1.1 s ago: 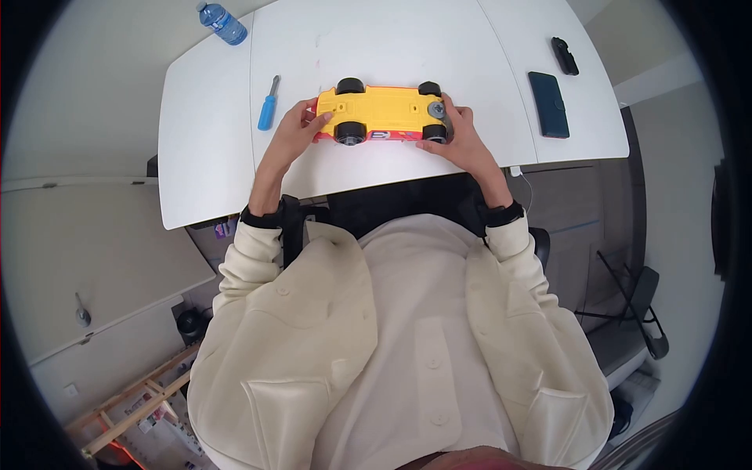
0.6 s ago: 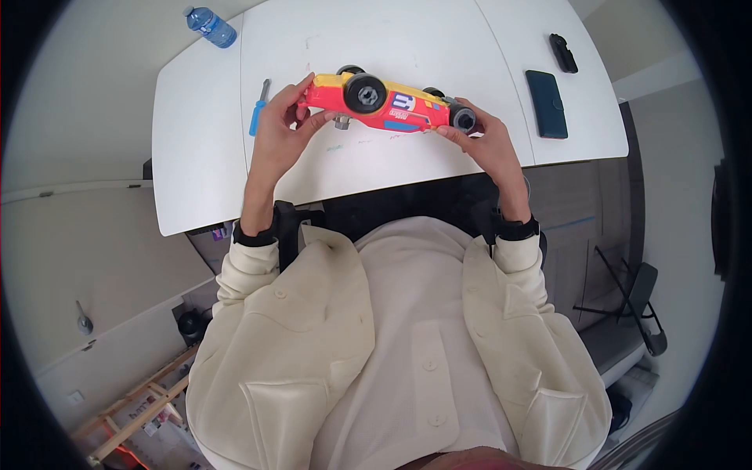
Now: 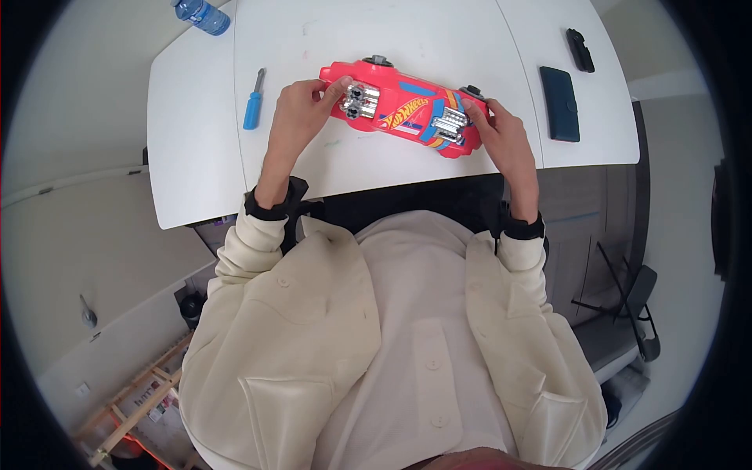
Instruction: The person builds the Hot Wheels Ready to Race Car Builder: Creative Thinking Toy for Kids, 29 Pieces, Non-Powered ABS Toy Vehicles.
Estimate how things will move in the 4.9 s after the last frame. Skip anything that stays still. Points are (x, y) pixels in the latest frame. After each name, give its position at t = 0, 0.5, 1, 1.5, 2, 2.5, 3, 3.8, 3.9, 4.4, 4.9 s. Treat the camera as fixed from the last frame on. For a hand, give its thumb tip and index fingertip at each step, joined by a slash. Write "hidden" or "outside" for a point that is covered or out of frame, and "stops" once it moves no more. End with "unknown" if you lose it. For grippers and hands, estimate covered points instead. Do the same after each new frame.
black plastic spoiler piece: (579, 51) (579, 51) (579, 51) (579, 51) (579, 51) (579, 51) (579, 51) (579, 51) (579, 51) (582, 58) (604, 94)
left hand: (350, 75)/(328, 99) (347, 80)/(323, 105) (336, 90)/(311, 120) (364, 127)/(343, 92) (360, 125)/(344, 95) (361, 124)/(346, 91) stops
right hand: (466, 98)/(476, 109) (456, 104)/(471, 109) (453, 109)/(469, 97) (475, 109)/(481, 77) (469, 138)/(470, 115) (461, 138)/(462, 118) (461, 138)/(461, 119) (562, 94)/(569, 86) (565, 91)/(573, 82) (567, 77)/(578, 73) (604, 111)/(607, 107)

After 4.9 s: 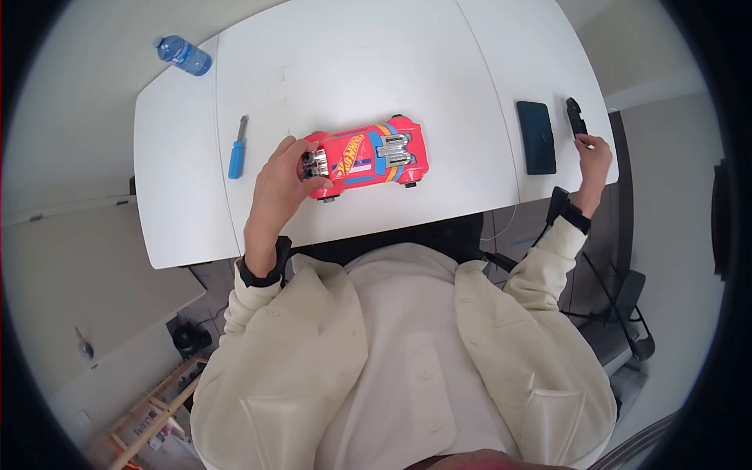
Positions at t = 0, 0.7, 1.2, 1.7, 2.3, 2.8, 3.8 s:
red and yellow Hot Wheels toy car: (364, 156) (358, 164) (355, 167) (359, 161) (350, 164) stops
black plastic spoiler piece: (577, 120) (615, 140) (608, 160) (597, 148) (598, 152) (591, 140) (593, 150)
left hand: (327, 179)/(314, 146) (322, 185)/(309, 148) (308, 179)/(298, 154) (309, 178)/(303, 153) (312, 179)/(296, 173) (312, 182)/(297, 178) (294, 177)/(291, 168)
right hand: (577, 137)/(581, 132) (612, 157)/(620, 154) (608, 176)/(615, 174) (600, 165)/(607, 163) (600, 168)/(608, 165) (593, 156)/(601, 154) (602, 156)/(612, 160)

